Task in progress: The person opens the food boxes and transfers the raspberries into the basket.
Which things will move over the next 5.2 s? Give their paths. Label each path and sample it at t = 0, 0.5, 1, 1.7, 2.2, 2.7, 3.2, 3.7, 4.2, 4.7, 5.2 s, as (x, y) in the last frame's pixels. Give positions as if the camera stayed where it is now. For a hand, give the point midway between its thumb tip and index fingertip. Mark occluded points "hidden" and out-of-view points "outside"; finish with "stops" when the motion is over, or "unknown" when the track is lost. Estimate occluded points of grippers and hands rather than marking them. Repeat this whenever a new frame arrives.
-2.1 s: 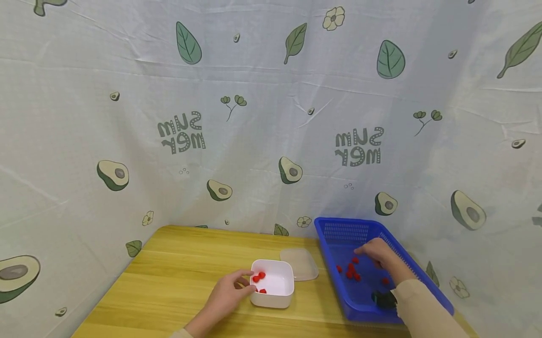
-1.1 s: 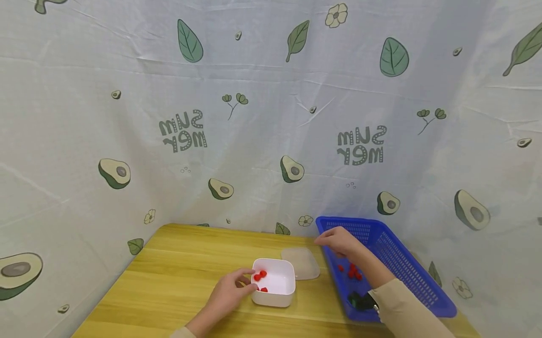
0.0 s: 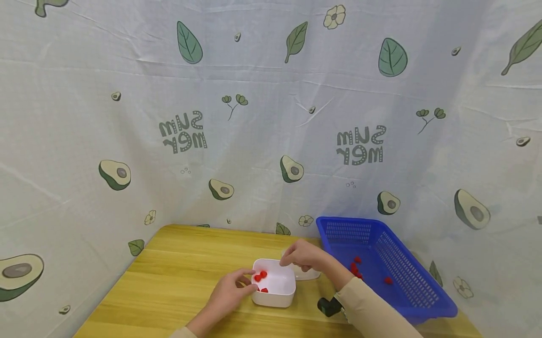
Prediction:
right hand: (291, 268) (280, 273) (276, 283) (281, 294) (277, 294) (274, 290) (276, 295) (271, 288) stops

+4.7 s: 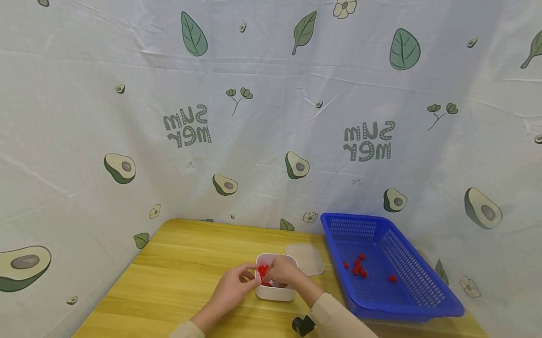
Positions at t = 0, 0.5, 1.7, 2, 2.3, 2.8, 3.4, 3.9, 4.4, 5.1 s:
red raspberry: hidden hidden (271, 267) (279, 256) (289, 245) (316, 234) (341, 237) (353, 246) (354, 252) (350, 267)
right hand: (274, 284) (274, 283) (279, 269) (286, 258) (297, 247) (324, 237) (351, 239) (369, 250) (373, 254) (350, 244)

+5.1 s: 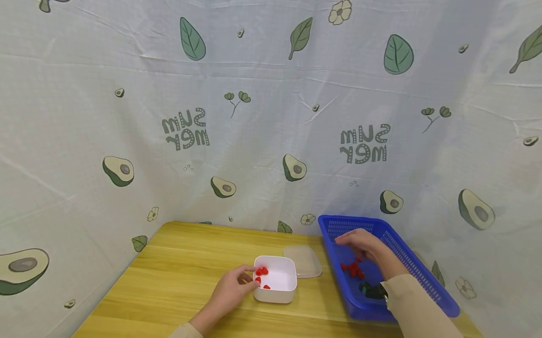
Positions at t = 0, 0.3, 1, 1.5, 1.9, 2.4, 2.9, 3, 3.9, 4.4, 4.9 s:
right hand: (347, 245) (336, 242) (306, 245) (292, 253) (282, 259) (274, 264) (268, 273) (268, 275) (270, 284) stops

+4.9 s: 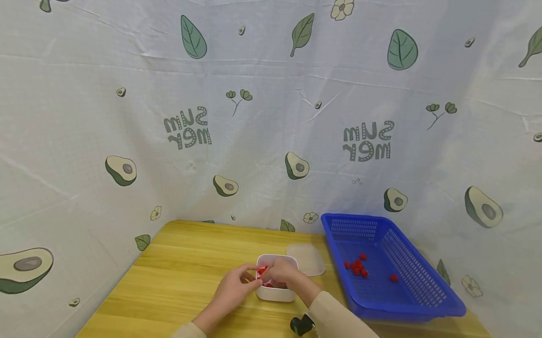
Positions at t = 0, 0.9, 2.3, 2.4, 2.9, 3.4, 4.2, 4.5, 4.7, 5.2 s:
red raspberry: hidden (262, 274) (308, 241) (312, 239) (331, 237) (350, 241) (363, 255) hidden hidden hidden
right hand: (271, 284) (275, 276) (319, 244) (323, 241) (342, 239) (362, 246) (386, 255) (378, 252) (361, 248) (335, 241)

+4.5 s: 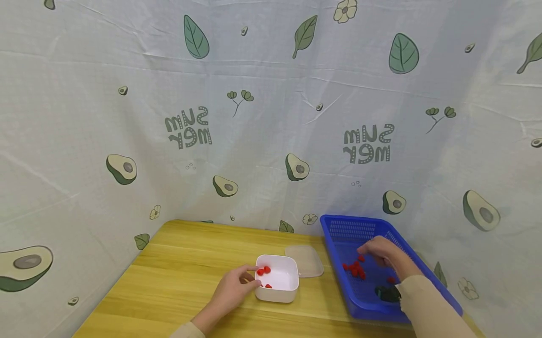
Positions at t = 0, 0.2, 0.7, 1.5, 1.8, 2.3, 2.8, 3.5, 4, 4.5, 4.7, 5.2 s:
right hand: (377, 254) (359, 250) (335, 243) (300, 256) (292, 264) (283, 274) (279, 279) (279, 292) (279, 290) (274, 287) (278, 286) (284, 288)

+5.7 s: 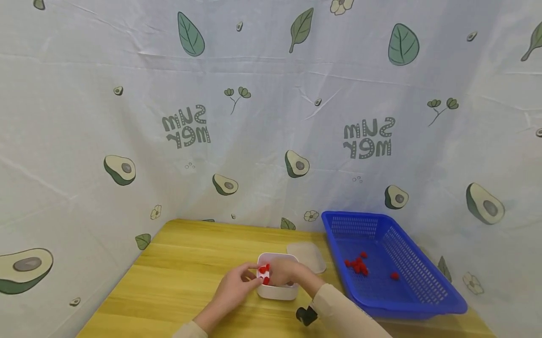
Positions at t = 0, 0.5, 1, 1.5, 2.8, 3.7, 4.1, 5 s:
red raspberry: hidden hidden (266, 280) (266, 281) (288, 252) (332, 238) (347, 244) hidden
right hand: (275, 284) (276, 280) (276, 282) (277, 283) (298, 255) (343, 241) (359, 248) (360, 250)

